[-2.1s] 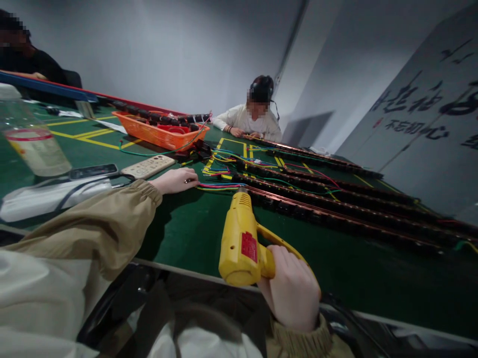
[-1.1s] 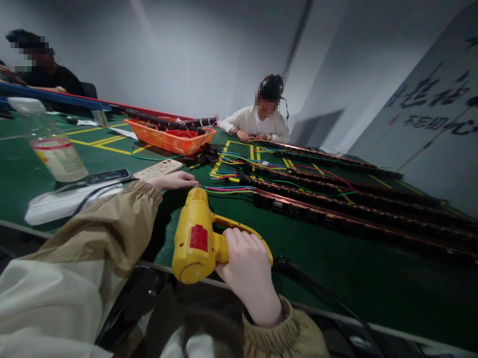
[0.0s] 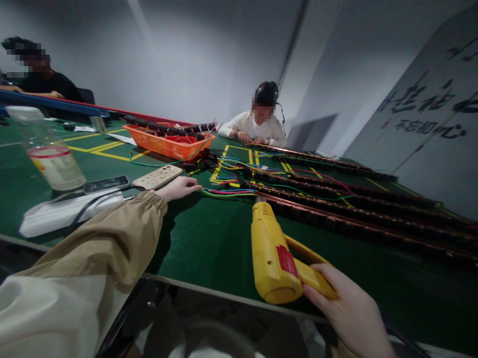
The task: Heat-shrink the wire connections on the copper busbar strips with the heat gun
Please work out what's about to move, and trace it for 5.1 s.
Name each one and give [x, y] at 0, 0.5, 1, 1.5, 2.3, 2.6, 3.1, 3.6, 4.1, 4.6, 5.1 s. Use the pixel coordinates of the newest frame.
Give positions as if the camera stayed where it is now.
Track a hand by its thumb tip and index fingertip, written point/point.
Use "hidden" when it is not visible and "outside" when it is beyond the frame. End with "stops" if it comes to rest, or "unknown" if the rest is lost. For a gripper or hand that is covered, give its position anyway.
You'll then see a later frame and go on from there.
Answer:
yellow heat gun: [276, 257] [313, 258] [270, 235] [219, 225] [208, 222] [220, 221] [252, 219] [243, 222] [204, 225] [203, 222] [224, 222]
colored busbar lead wires: [224, 193] [224, 192] [224, 187] [218, 185] [223, 184] [224, 183] [223, 185] [222, 183] [224, 183] stops
left hand: [204, 187]/[194, 193] [205, 190]/[193, 194] [204, 187]/[196, 193] [203, 182]/[197, 189] [203, 177]/[198, 185] [203, 176]/[198, 185] [203, 176]/[198, 185] [203, 172]/[199, 182] [204, 170]/[201, 179] [205, 172]/[202, 174] [208, 175]/[200, 181]
right hand: [302, 279]/[308, 273] [341, 286]/[345, 281] [290, 260]/[299, 256] [240, 246]/[248, 244] [216, 213]/[218, 203] [227, 213]/[229, 204] [259, 214]/[261, 206] [250, 214]/[252, 206] [215, 214]/[218, 204] [215, 213]/[218, 203] [234, 215]/[236, 206]

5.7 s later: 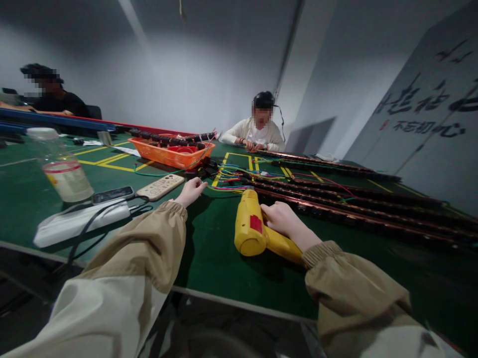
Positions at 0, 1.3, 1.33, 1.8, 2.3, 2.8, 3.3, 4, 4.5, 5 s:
yellow heat gun: [252, 225] [217, 229] [219, 228] [244, 222] [243, 224] [210, 231] [202, 230] [247, 223] [247, 225] [223, 227]
left hand: [208, 183]/[202, 188] [209, 183]/[202, 188] [208, 183]/[203, 187] [208, 182]/[207, 181] [208, 182]/[208, 181] [206, 182]/[206, 179] [208, 182]/[207, 179] [202, 182]/[200, 178] stops
right hand: [260, 220]/[262, 213] [227, 222]/[229, 212] [229, 222]/[231, 212] [253, 218]/[255, 210] [250, 219]/[252, 211] [220, 221]/[222, 211] [215, 220]/[217, 211] [254, 219]/[257, 211] [255, 220]/[257, 212] [233, 220]/[236, 211]

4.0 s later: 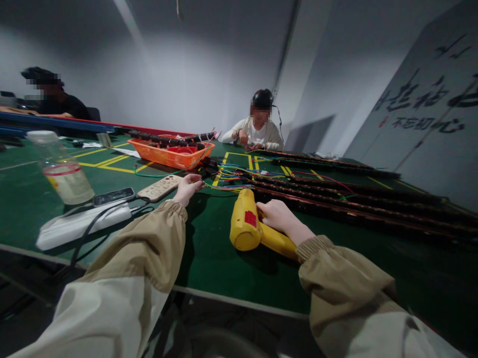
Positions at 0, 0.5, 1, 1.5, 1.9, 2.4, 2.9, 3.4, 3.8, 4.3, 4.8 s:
yellow heat gun: [248, 222] [249, 224] [225, 227] [205, 227] [205, 226] [228, 225] [249, 221] [249, 222] [244, 224] [205, 228] [206, 224]
left hand: [203, 182]/[201, 178] [204, 181]/[201, 178] [203, 181]/[202, 178] [203, 181]/[203, 178] [204, 180]/[203, 179] [204, 182]/[203, 178] [206, 187]/[207, 185] stops
right hand: [255, 218]/[258, 210] [256, 219]/[258, 211] [235, 219]/[237, 211] [216, 217]/[218, 208] [219, 217]/[220, 208] [239, 219]/[240, 211] [257, 217]/[259, 210] [258, 217]/[261, 209] [251, 218]/[253, 210] [216, 218]/[218, 208] [219, 217]/[222, 208]

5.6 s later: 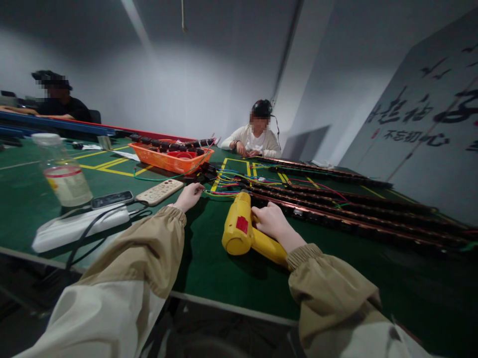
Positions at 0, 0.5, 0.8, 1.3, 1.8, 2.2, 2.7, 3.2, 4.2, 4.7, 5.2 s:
yellow heat gun: [240, 227] [241, 229] [230, 232] [200, 232] [202, 231] [228, 229] [246, 228] [229, 233] [213, 232] [243, 228] [231, 235]
right hand: [251, 222]/[254, 215] [249, 224]/[251, 216] [238, 225]/[240, 218] [213, 223]/[215, 213] [215, 223]/[218, 214] [238, 224]/[240, 216] [256, 224]/[258, 216] [239, 225]/[241, 217] [225, 225]/[227, 216] [252, 224]/[254, 217] [240, 228]/[242, 219]

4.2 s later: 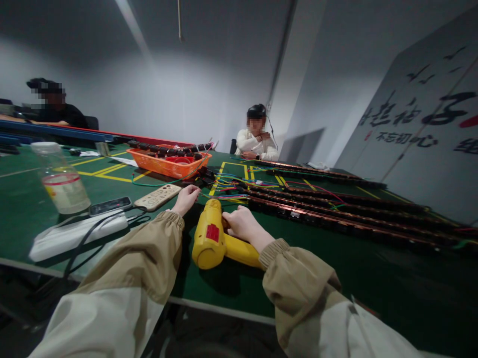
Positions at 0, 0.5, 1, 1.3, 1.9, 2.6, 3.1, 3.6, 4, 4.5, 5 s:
yellow heat gun: [211, 236] [241, 231] [230, 239] [202, 239] [205, 232] [240, 230] [218, 236] [200, 234] [219, 234] [242, 232] [209, 238]
right hand: [223, 229]/[225, 220] [250, 227]/[252, 220] [238, 231]/[240, 222] [215, 228]/[218, 218] [219, 225]/[222, 216] [251, 226]/[254, 218] [230, 229]/[232, 221] [214, 228]/[217, 220] [231, 230]/[233, 222] [253, 230]/[255, 223] [221, 229]/[224, 221]

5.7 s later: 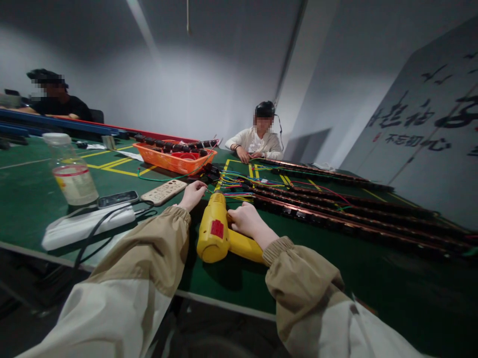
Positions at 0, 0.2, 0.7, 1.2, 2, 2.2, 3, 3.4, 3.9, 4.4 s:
yellow heat gun: [216, 231] [230, 227] [252, 232] [250, 238] [241, 238] [226, 235] [225, 237] [219, 232] [239, 232] [250, 237]
left hand: [205, 188]/[207, 188] [206, 188]/[208, 189] [208, 188]/[207, 192] [212, 198]/[210, 197] [208, 188]/[210, 188] [212, 194]/[212, 194] stops
right hand: [229, 226]/[231, 218] [242, 225]/[244, 218] [261, 229]/[264, 222] [258, 234]/[260, 227] [250, 232]/[253, 224] [238, 229]/[241, 222] [235, 229]/[238, 222] [231, 226]/[234, 219] [250, 228]/[252, 221] [258, 232]/[262, 225]

